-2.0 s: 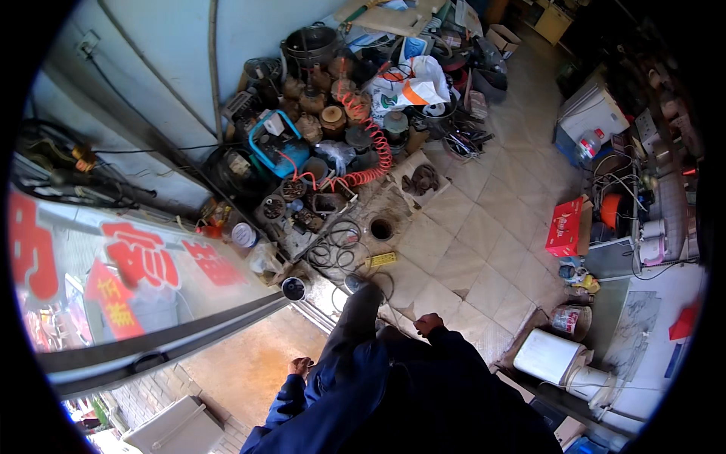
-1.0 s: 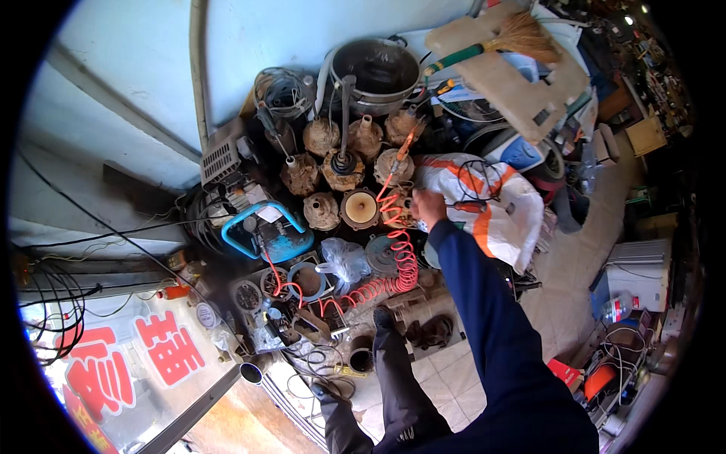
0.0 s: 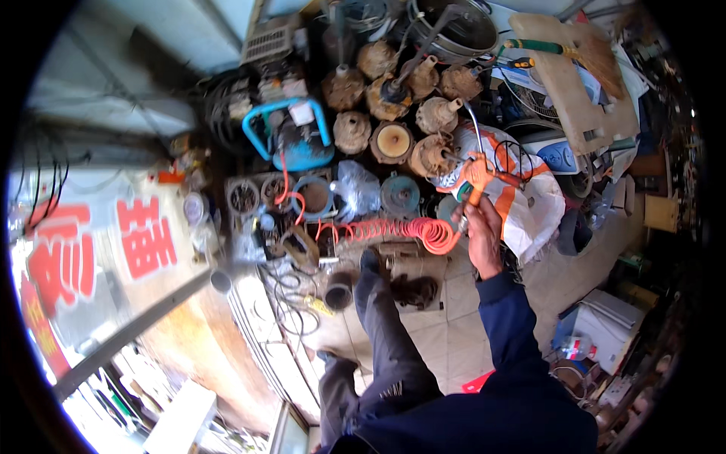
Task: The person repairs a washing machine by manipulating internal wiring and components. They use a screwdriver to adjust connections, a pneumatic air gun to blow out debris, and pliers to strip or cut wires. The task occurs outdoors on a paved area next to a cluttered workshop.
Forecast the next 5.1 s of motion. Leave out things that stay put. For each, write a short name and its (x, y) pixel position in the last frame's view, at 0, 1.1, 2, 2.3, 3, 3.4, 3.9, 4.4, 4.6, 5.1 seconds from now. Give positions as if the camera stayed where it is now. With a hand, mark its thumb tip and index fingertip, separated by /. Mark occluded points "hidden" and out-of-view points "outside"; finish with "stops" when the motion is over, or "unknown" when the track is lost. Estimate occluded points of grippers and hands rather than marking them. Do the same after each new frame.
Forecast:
orange air blow gun: (476, 177) hidden outside (148, 453) outside (148, 445) (133, 426) (122, 407) (124, 405) (126, 402)
red coiled air hose: (422, 230) (232, 435) (229, 376) (300, 389) (210, 346) (186, 391) (150, 377) (152, 375) (148, 372) (142, 371)
white open-backed appliance cabinet: hidden (177, 430) (177, 430) (177, 430) (177, 430) (177, 430) (177, 430) (177, 430) (182, 445) (191, 443)
left hand: (320, 417)/(325, 417) (302, 431)/(304, 428) (220, 443)/(221, 442) (183, 418)/(184, 416) (217, 437)/(220, 435) (217, 439)/(219, 437) (177, 429)/(178, 427) (136, 434)/(136, 432) (134, 430)/(135, 430) (160, 431)/(163, 432)

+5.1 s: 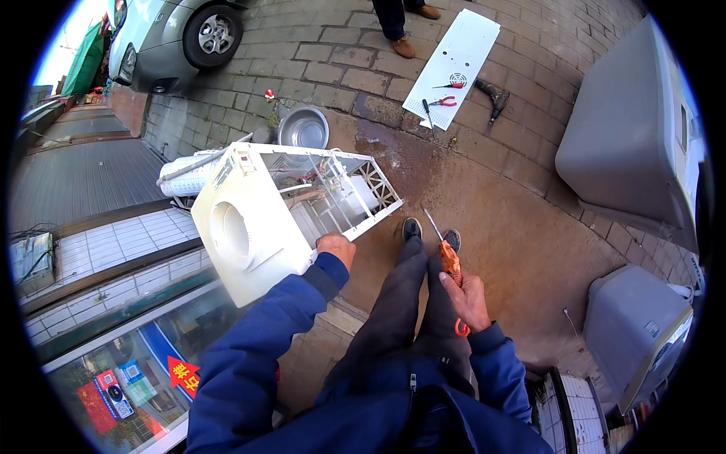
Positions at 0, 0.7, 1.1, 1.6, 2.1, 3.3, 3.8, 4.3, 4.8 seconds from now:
orange air blow gun: (449, 260) (405, 274) (381, 258) (371, 253) (367, 254) stops
red coiled air hose: (462, 328) (433, 334) (420, 317) (407, 310) (398, 311) (396, 315) (393, 318) (390, 319) (387, 320)
white open-backed appliance cabinet: (289, 216) (282, 244) (274, 245) stops
loose white plastic tube: hidden (302, 218) (302, 218) (304, 220) (303, 223) (305, 222) (310, 223) (314, 223) (318, 222)
left hand: (339, 249)/(334, 247) (322, 294)/(318, 280) (324, 242)/(322, 239) (311, 216)/(315, 217) (310, 223)/(317, 220) (319, 224)/(328, 221) (323, 224)/(331, 224) stops
right hand: (444, 276)/(448, 279) (402, 289)/(410, 292) (381, 270)/(385, 280) (373, 261)/(370, 273) (369, 262)/(364, 274) (364, 265)/(364, 279) stops

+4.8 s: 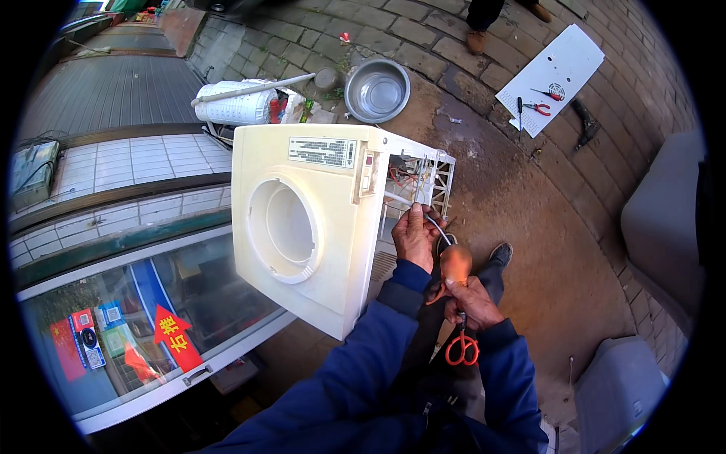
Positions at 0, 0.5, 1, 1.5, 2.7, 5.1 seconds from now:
orange air blow gun: (456, 266) (464, 263) (467, 261) (468, 263) (537, 333) outside
red coiled air hose: (462, 351) (479, 351) (487, 353) (484, 353) (487, 368) (335, 431)
loose white plastic tube: (399, 200) hidden hidden hidden (382, 189) hidden
left hand: (416, 205)/(427, 210) (429, 202)/(441, 207) (439, 204)/(448, 203) (427, 208)/(437, 206) (443, 271)/(442, 272) (398, 424)/(400, 419)
right hand: (451, 276)/(440, 293) (458, 273)/(449, 282) (462, 275)/(455, 282) (460, 274)/(455, 277) (526, 335)/(518, 342) outside

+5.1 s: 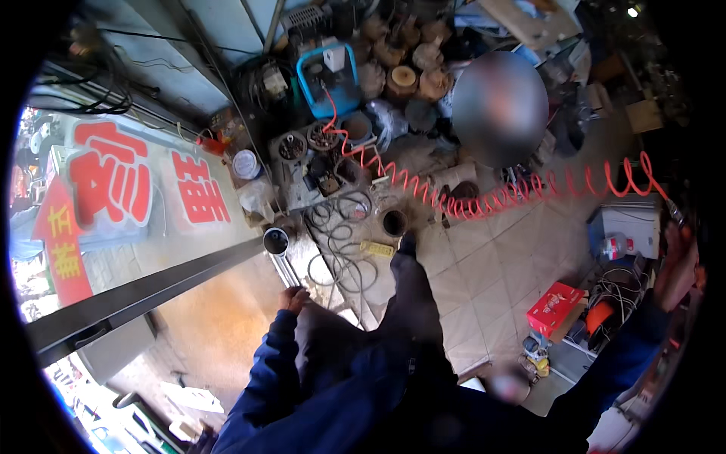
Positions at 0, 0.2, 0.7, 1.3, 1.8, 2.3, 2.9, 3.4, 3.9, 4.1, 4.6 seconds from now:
orange air blow gun: (687, 233) (655, 188) (533, 198) (498, 134) (466, 46) (451, 39) (441, 37) (422, 57) hidden hidden hidden
red coiled air hose: (488, 202) (480, 179) (456, 188) (450, 176) (460, 150) (443, 151) (443, 150) (432, 145) (432, 145) (432, 145) hidden
rusty metal housing: (351, 173) (351, 173) (355, 175) (294, 196) (294, 194) (294, 194) (294, 194) (294, 194) hidden hidden hidden
left hand: (300, 290)/(302, 289) (335, 254)/(336, 256) (353, 194)/(353, 197) (287, 213)/(282, 214) (323, 277)/(323, 282) (418, 195)/(419, 200) (413, 237)/(415, 243) (430, 366)/(432, 370) (388, 385)/(391, 382) (371, 386)/(376, 382) (298, 425)/(300, 421)
right hand: (695, 234)/(692, 221) (652, 188)/(646, 182) (531, 186)/(535, 185) (487, 146)/(487, 150) (455, 54)/(457, 56) (443, 42)/(443, 46) (431, 44)/(433, 56) (474, 210)/(478, 212) (372, 270)/(381, 271) (342, 280)/(353, 279) (190, 338)/(196, 334)

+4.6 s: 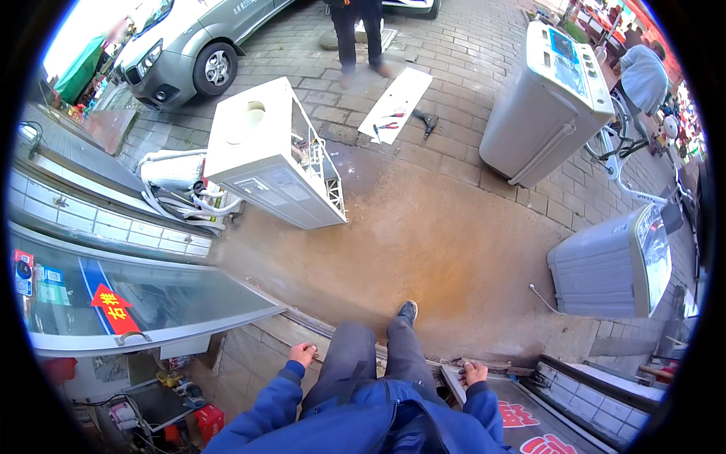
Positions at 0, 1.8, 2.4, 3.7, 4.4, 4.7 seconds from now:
left hand: (314, 347)/(315, 347) (341, 166)/(334, 163) (309, 161)/(299, 158) (295, 169)/(284, 172) (309, 158)/(298, 157) (310, 158)/(298, 157)
right hand: (467, 363)/(463, 368) (362, 161)/(360, 159) (375, 161)/(373, 159) (388, 140)/(384, 137) (393, 132)/(391, 130) (397, 134)/(396, 132)

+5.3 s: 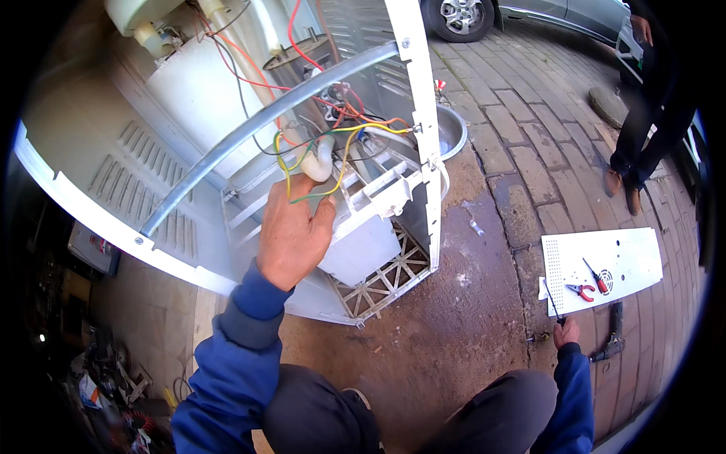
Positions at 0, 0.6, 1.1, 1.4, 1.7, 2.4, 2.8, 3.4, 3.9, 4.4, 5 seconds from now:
red-handled pliers: (582, 291) (582, 291) (582, 291) (582, 291) (582, 291) (582, 291) (578, 288) (537, 299) (327, 246) (324, 221) (324, 222)
left hand: (322, 201)/(315, 178) (310, 211)/(310, 199) (319, 205)/(312, 179) (307, 189)/(296, 159) (309, 162)/(302, 139) (264, 169)/(268, 156) (302, 178)/(286, 150) (287, 182)/(280, 157) (290, 184)/(291, 167) (286, 187)/(286, 171) (277, 187)/(281, 169)
right hand: (559, 326)/(563, 320) (556, 329)/(560, 323) (559, 332)/(565, 322) (556, 323)/(561, 314) (552, 314)/(557, 309) (564, 335)/(570, 330) (584, 300)/(586, 284) (546, 306)/(545, 308) (405, 230)/(431, 246) (360, 194)/(380, 195) (361, 192)/(383, 200)

